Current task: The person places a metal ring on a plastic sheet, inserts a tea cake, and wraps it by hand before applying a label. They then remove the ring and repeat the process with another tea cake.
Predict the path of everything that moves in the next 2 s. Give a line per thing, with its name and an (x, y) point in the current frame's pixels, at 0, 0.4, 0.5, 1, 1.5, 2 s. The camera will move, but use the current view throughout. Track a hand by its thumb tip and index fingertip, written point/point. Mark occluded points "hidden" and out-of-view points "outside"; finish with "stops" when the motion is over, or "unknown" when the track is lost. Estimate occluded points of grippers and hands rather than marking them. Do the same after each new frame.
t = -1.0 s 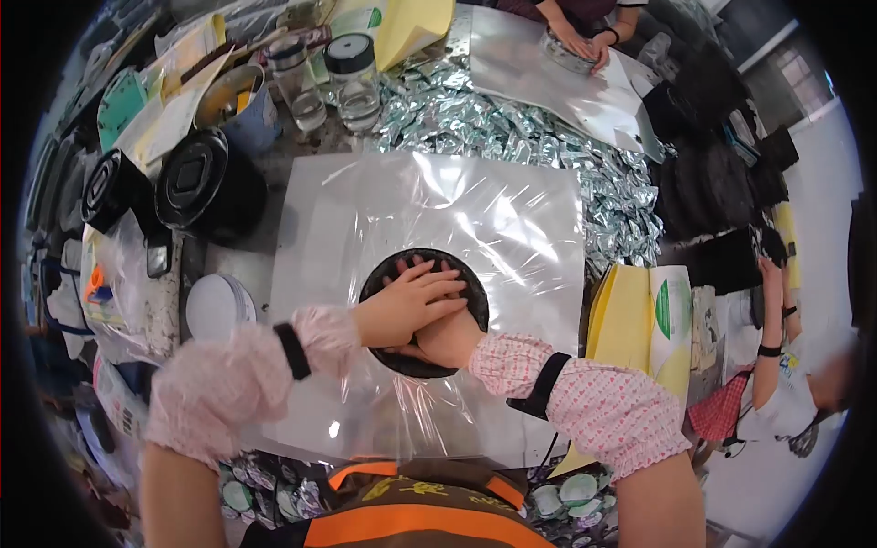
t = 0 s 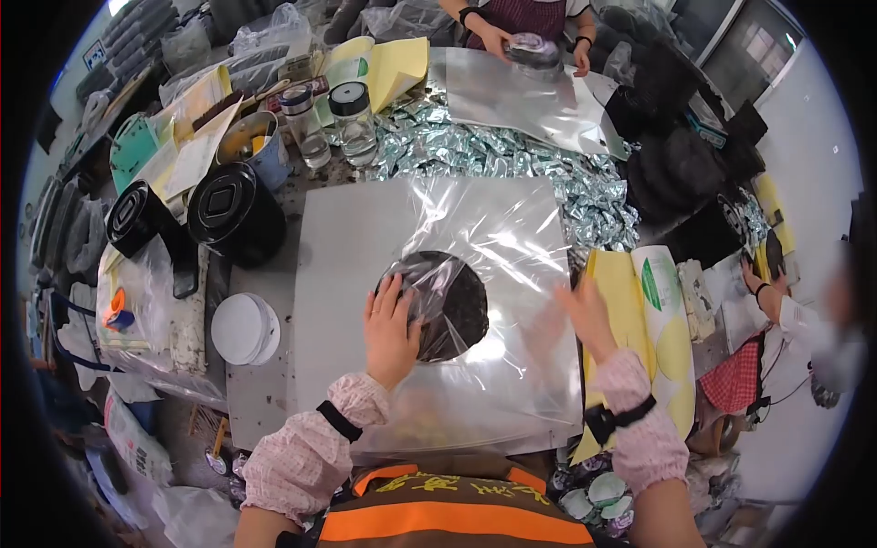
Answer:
clear plastic wrapping sheet: (463, 295) (466, 285) (450, 288) (447, 278) (441, 300) (438, 302)
left hand: (417, 321)/(412, 295) (416, 324)/(415, 297) (417, 326)/(414, 297) (434, 306)/(436, 290) (436, 317)/(435, 280) (457, 331)/(454, 288)
right hand: (548, 300)/(557, 287) (481, 342)/(524, 289) (445, 322)/(481, 269) (506, 242)/(487, 232) (443, 311)/(449, 300) (600, 220)/(610, 199)

